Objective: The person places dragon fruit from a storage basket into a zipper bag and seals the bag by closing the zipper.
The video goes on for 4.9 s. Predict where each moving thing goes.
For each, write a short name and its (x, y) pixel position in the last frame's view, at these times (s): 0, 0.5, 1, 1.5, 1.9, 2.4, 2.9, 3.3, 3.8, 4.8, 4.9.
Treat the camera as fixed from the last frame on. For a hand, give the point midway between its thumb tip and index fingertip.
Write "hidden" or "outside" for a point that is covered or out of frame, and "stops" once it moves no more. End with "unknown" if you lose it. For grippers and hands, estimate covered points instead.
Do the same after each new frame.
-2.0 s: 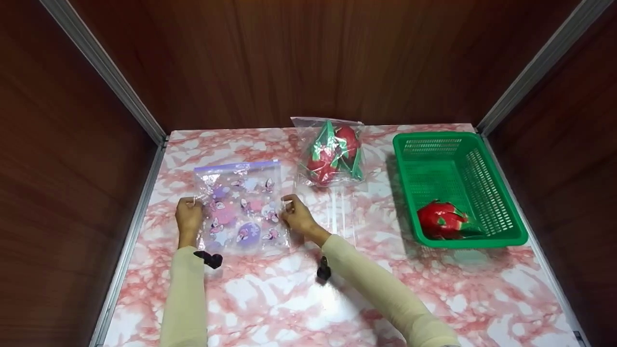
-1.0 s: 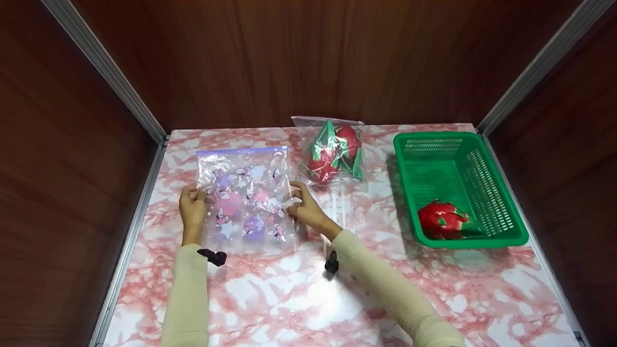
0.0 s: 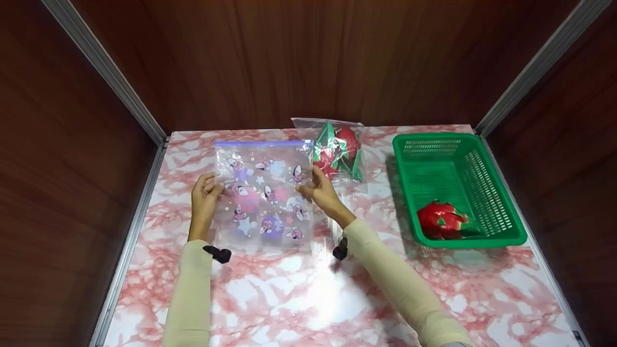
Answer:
patterned zipper bag with purple seal: (263, 196) (266, 200) (272, 210) (273, 209) (277, 205) (279, 202) (282, 199) (281, 194) (284, 196) stops
left hand: (226, 177) (233, 177) (237, 169) (244, 164) (246, 159) (266, 160) (277, 157) (283, 154) (289, 156) (303, 161) (304, 161)
right hand: (304, 178) (311, 181) (319, 186) (312, 186) (316, 186) (318, 184) (317, 189) (307, 203) (304, 209) (307, 182) (306, 182)

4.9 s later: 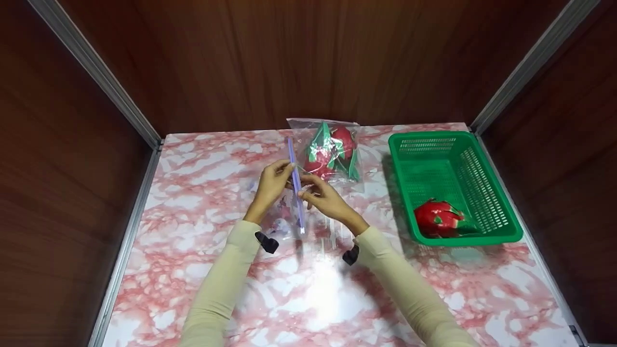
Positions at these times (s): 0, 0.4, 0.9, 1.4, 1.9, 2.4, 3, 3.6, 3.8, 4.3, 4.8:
left hand: (300, 162) (305, 165) (307, 171) (310, 173) (300, 171) (281, 170) (275, 167) (283, 168) stops
right hand: (303, 183) (302, 182) (307, 181) (309, 184) (316, 183) (326, 179) (329, 178) (323, 174) (323, 173) (335, 169) (347, 162)

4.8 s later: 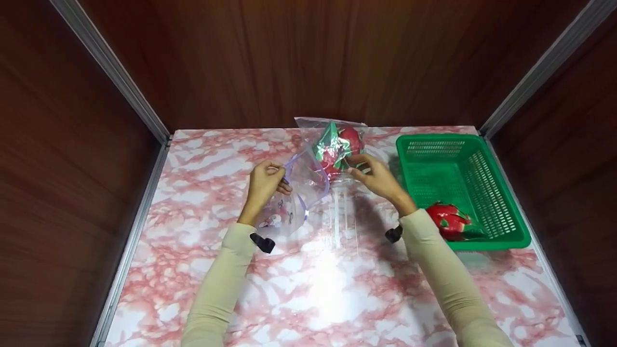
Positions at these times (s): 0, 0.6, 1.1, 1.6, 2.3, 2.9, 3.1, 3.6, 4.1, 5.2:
right hand: (354, 162) (371, 158) (385, 158) (396, 159) (415, 163) (429, 170) (433, 174) (440, 182) (442, 194) (441, 213)

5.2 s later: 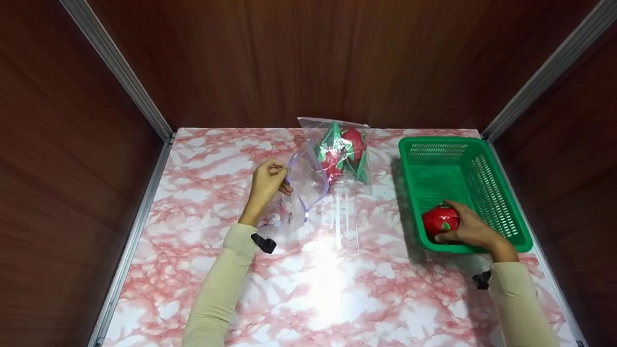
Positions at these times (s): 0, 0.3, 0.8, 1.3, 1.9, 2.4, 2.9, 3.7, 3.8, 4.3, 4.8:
red dragon fruit: (443, 224) (444, 224) (444, 224) (443, 222) (442, 218) (442, 210) (442, 204) (445, 196) (445, 195) (445, 192) (444, 189)
right hand: (443, 215) (445, 216) (443, 217) (444, 216) (444, 212) (446, 204) (450, 197) (453, 190) (453, 189) (453, 183) unknown

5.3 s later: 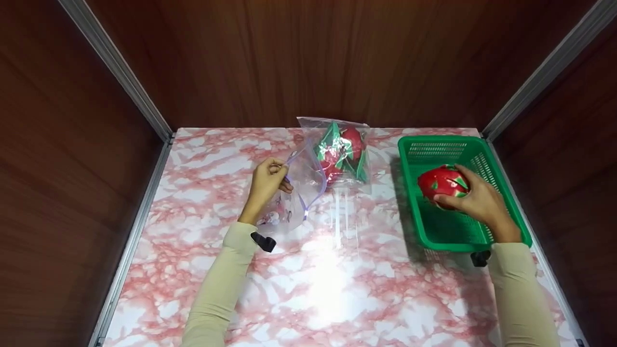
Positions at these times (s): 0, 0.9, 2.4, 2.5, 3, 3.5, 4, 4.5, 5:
red dragon fruit: (443, 185) (435, 179) (428, 171) (426, 170) (419, 169) (412, 167) (404, 164) (397, 163) (391, 162)
right hand: (451, 177) (443, 170) (436, 161) (434, 161) (428, 162) (422, 160) (413, 157) (406, 156) (398, 155)

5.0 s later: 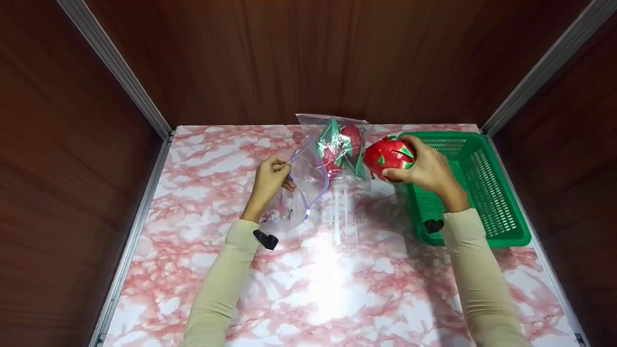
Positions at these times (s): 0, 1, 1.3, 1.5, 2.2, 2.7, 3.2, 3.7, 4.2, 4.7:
red dragon fruit: (389, 158) (370, 158) (365, 159) (360, 159) (349, 163) (342, 167) (336, 171) (331, 173) (326, 178) (323, 179)
right hand: (397, 151) (376, 151) (371, 152) (367, 152) (355, 157) (348, 160) (342, 163) (336, 166) (331, 170) (327, 175)

